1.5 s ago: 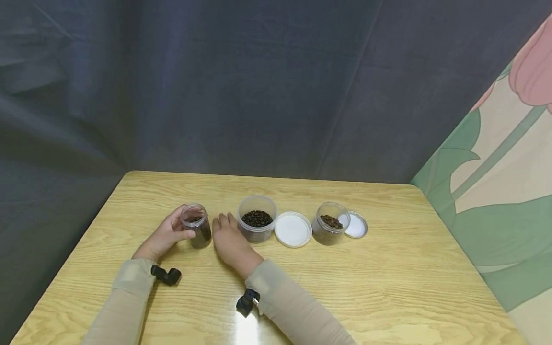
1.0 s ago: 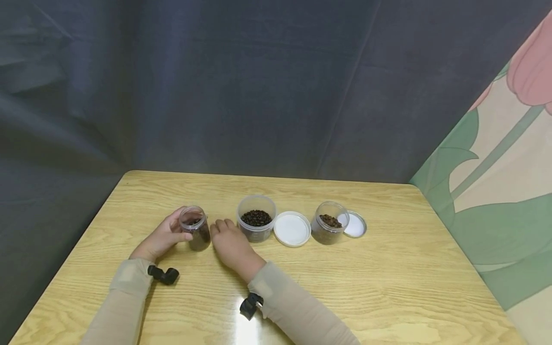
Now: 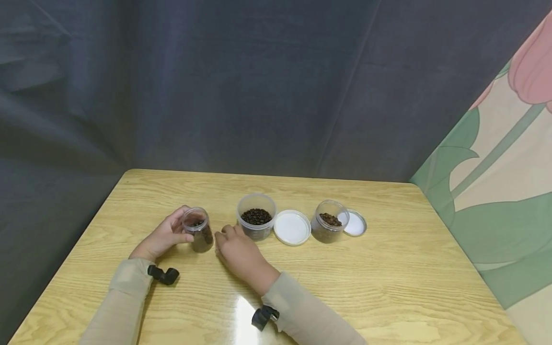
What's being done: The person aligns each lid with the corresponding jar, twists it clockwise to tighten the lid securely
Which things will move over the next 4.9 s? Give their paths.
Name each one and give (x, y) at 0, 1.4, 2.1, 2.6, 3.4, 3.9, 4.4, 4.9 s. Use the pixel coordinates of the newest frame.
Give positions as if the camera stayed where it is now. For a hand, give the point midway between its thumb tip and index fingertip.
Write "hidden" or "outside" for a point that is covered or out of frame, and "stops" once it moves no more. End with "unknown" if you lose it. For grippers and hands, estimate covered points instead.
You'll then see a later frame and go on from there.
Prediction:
narrow clear jar of coffee beans: (199, 231) (224, 241) (239, 247) (246, 251) (248, 252) stops
small translucent plastic lid: hidden (254, 232) (266, 227) (265, 227) (255, 233) (252, 237) stops
left hand: (207, 226) (229, 237) (244, 243) (252, 243) stops
right hand: (223, 242) (256, 230) (274, 225) (276, 233) (262, 239) (259, 243) (259, 244) (258, 238)

